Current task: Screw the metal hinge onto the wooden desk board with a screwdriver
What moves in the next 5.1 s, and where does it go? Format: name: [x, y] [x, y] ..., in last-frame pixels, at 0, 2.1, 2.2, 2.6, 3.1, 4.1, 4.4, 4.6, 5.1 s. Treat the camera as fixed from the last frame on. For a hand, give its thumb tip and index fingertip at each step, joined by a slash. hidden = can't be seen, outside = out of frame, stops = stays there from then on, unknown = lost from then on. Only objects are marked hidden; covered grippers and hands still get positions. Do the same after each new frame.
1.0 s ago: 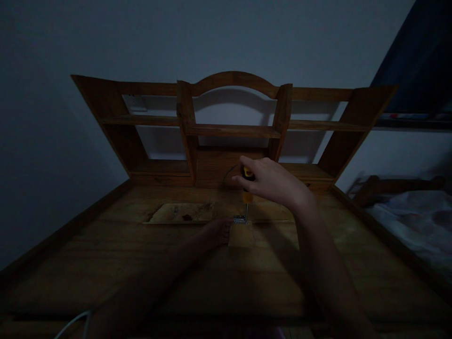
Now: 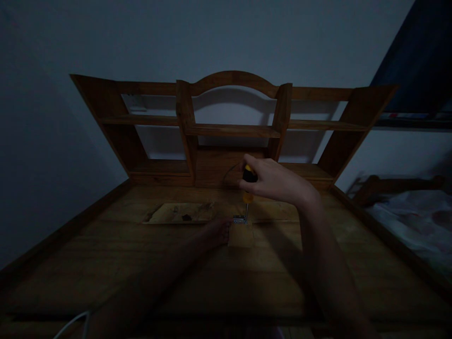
right hand: [242, 182]/[245, 174] [242, 172]/[244, 176] [240, 172]/[244, 174] [241, 171]/[242, 173] [239, 174]/[244, 170] [244, 174]/[247, 173] [240, 175]/[245, 170] [243, 173]/[245, 172] [239, 171]/[246, 173]

